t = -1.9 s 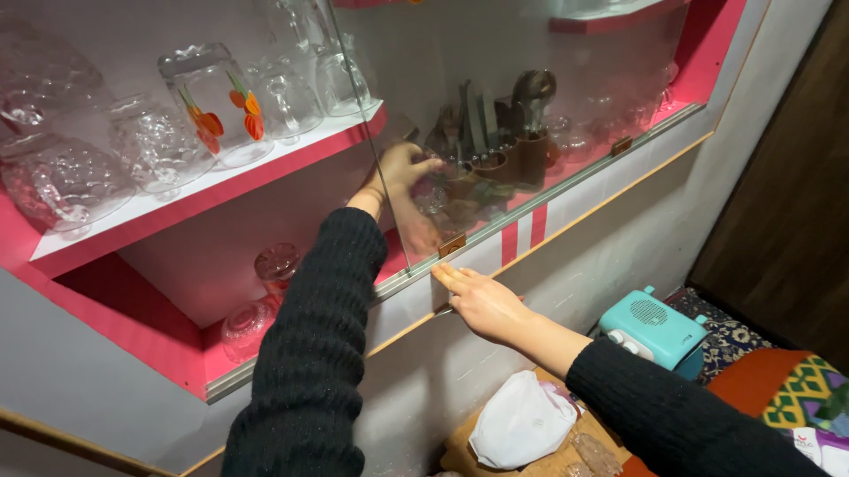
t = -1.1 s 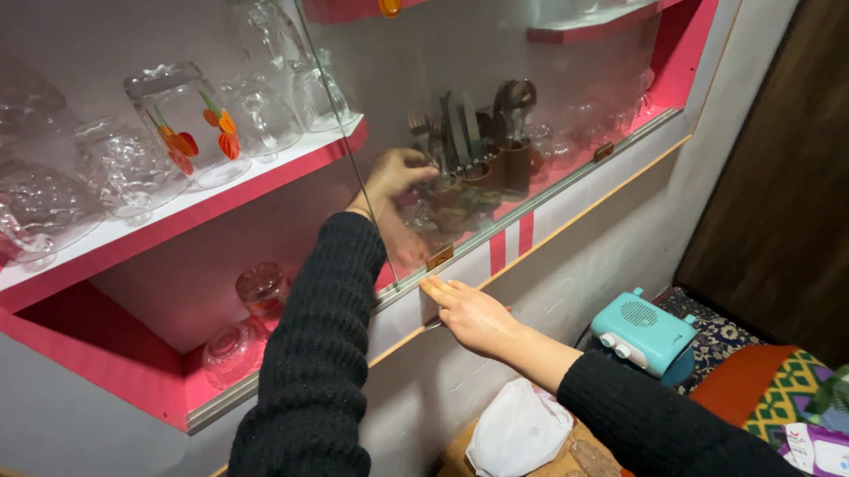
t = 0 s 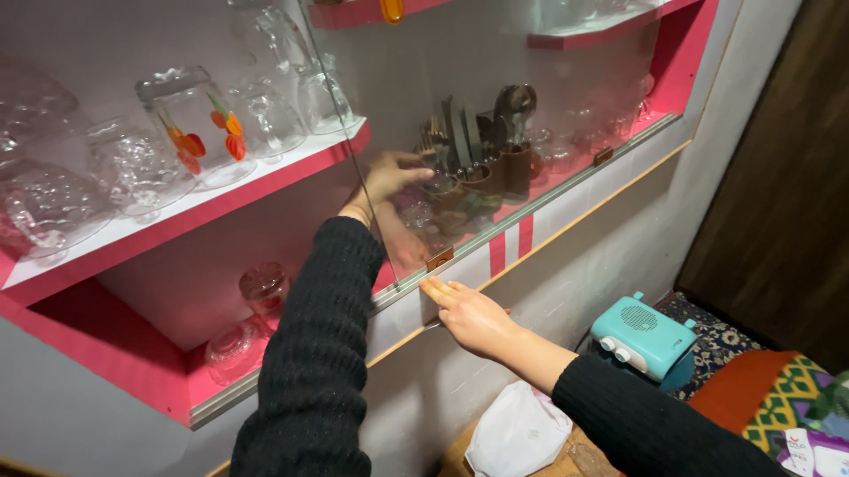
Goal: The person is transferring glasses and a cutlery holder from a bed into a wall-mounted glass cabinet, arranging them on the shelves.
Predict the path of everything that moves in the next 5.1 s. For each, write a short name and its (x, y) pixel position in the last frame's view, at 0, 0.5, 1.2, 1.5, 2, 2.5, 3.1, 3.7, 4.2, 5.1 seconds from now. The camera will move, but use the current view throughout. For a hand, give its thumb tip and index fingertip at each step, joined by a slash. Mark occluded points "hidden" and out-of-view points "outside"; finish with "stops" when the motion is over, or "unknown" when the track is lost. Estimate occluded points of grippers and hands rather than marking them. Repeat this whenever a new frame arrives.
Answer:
brown-handled spoon: (434, 323) (431, 315) (323, 252) (314, 206) (373, 144) (412, 117) (457, 104) (456, 105) (472, 109) hidden
left hand: (432, 172)/(420, 159) (364, 233)/(362, 220) (285, 282)/(279, 272) (283, 247)/(274, 238) (337, 172)/(332, 165) (396, 208)/(402, 200) (412, 108)/(416, 97) (424, 79)/(435, 76) (451, 79)/(464, 75) (448, 74)/(461, 59)
right hand: (445, 315)/(446, 312) (439, 311)/(440, 307) (432, 280)/(428, 257) (441, 300)/(440, 264) (445, 311)/(441, 258) (462, 310)/(440, 256) (460, 310)/(440, 251) (456, 313)/(436, 254) stops

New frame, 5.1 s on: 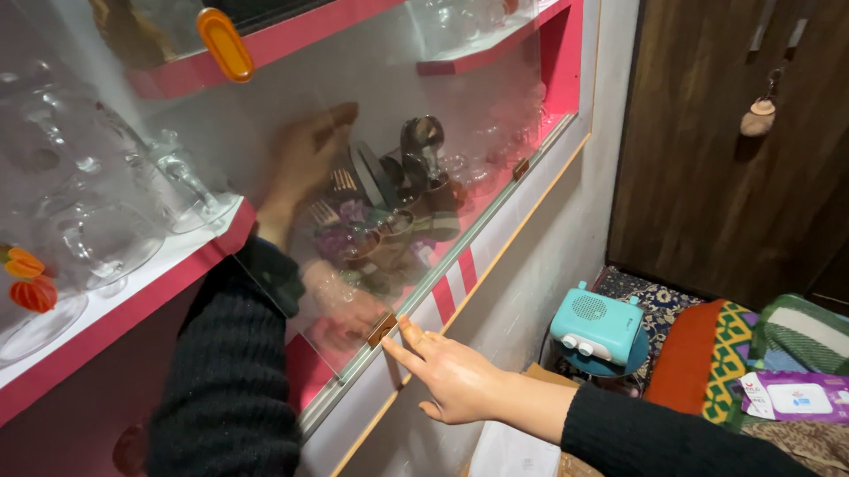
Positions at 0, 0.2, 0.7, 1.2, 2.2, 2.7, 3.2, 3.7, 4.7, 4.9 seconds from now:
glass tumbler with orange print: (133, 448) (133, 448) (133, 448) (133, 448) (159, 463) (489, 473) outside outside (732, 455) (691, 441)
left hand: (344, 130)/(355, 108) (317, 146)/(326, 123) (281, 222)/(280, 203) (235, 464)/(210, 442) outside outside outside outside outside outside/(678, 454)
right hand: (425, 411)/(386, 342) (423, 411)/(384, 344) (428, 412)/(384, 348) (425, 397)/(395, 360) outside/(147, 429) outside/(481, 454) outside outside outside (706, 439)/(693, 409)

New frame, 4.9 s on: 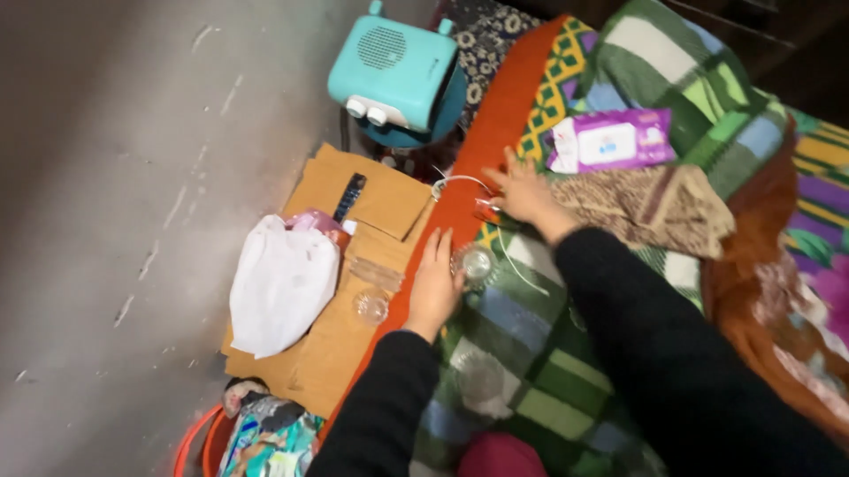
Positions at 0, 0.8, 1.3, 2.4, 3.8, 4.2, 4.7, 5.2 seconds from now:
fluted footed glass dessert cup: (590, 300) (581, 316) (427, 294) hidden outside stops
fluted footed glass dessert cup: (634, 469) (634, 469) (634, 469) (634, 469) (634, 469) (634, 469) (634, 469) (604, 472)
left hand: (472, 284)/(458, 241) (451, 338)/(437, 289) (391, 383)/(354, 316) unknown
right hand: (500, 208)/(493, 177) (592, 329)/(593, 302) (434, 297)/(424, 259) unknown

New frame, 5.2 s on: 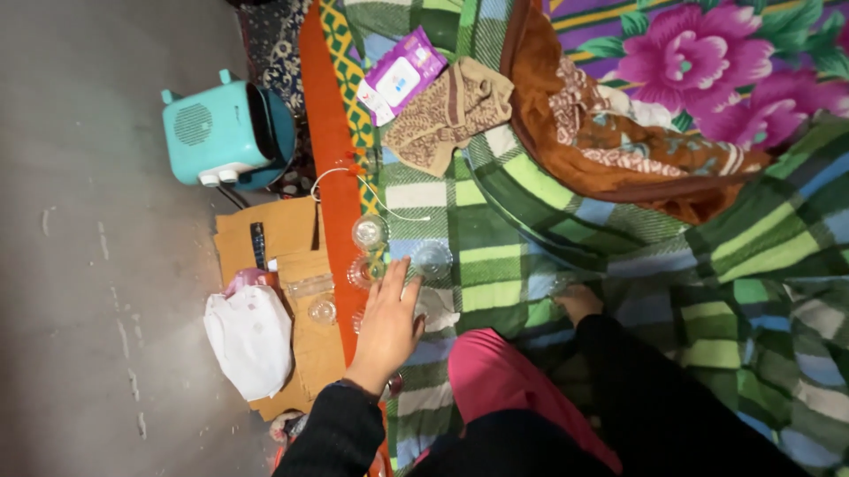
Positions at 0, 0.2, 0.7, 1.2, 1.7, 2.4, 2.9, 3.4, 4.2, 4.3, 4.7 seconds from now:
fluted footed glass dessert cup: (557, 290) (543, 294) (439, 233) (157, 472) outside outside outside outside outside outside outside
left hand: (422, 323)/(419, 281) (415, 321)/(410, 279) (353, 341)/(336, 297) (220, 453)/(138, 429) outside outside outside outside outside outside outside
right hand: (549, 299)/(558, 296) (536, 294)/(549, 289) (443, 242)/(441, 211) (196, 436)/(157, 408) outside outside outside outside outside outside outside

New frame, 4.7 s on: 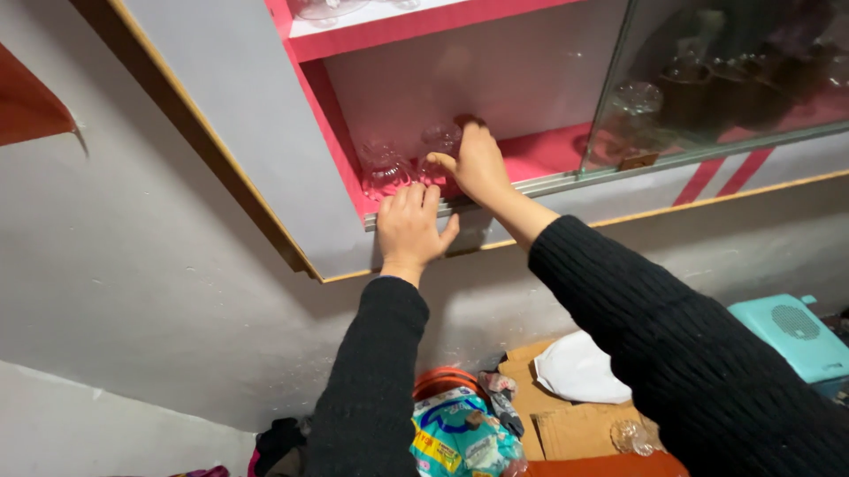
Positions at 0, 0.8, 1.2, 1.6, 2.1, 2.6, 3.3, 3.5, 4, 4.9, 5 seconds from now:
fluted footed glass dessert cup: (629, 436) (629, 436) (629, 436) (645, 457) (636, 438) (672, 403) (578, 331) (561, 299) (497, 189) (400, 139) (392, 140)
left hand: (459, 216)/(435, 189) (666, 423)/(667, 394) (626, 468)/(635, 435) outside/(603, 445) (578, 459)/(582, 427) (600, 430)/(605, 384) (576, 375)/(558, 298) (534, 333)/(513, 261) (458, 281)/(455, 228) stops
right hand: (432, 155)/(460, 118) outside/(803, 458) outside (630, 470)/(658, 447) (624, 449)/(645, 437) (675, 414)/(678, 389) (593, 337)/(577, 298) (573, 303)/(553, 264) (499, 187)/(482, 153) (389, 120)/(383, 88) (380, 123)/(375, 91)

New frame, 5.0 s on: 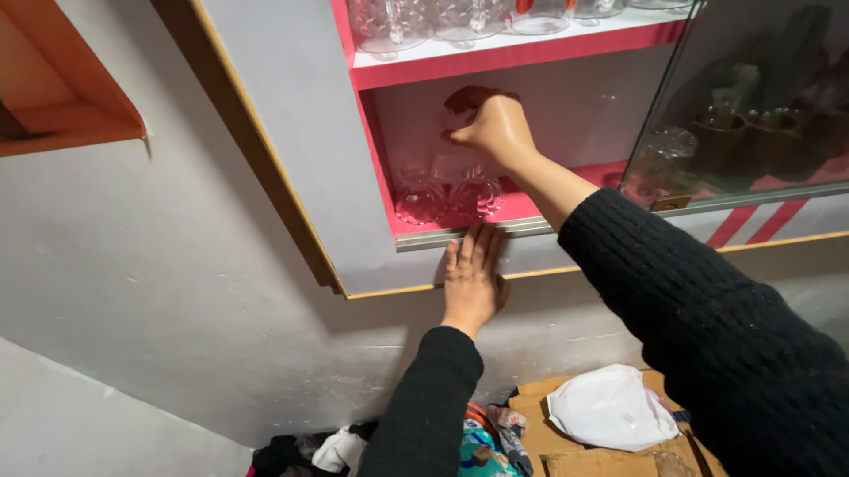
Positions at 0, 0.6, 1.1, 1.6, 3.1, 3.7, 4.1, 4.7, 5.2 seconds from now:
small clear glass bowl: hidden hidden hidden hidden outside outside outside outside (612, 381)
fluted footed glass dessert cup: (458, 148) (445, 149) (445, 181) stops
left hand: (500, 279)/(500, 230) (495, 279)/(503, 230) (494, 284)/(501, 236) (589, 345)/(621, 302) outside outside outside outside/(677, 466) (583, 378)/(593, 380)
right hand: (451, 133)/(449, 108) (431, 139)/(438, 110) (453, 154)/(453, 108) (711, 357)/(712, 335) outside outside outside outside (598, 413)/(637, 354)

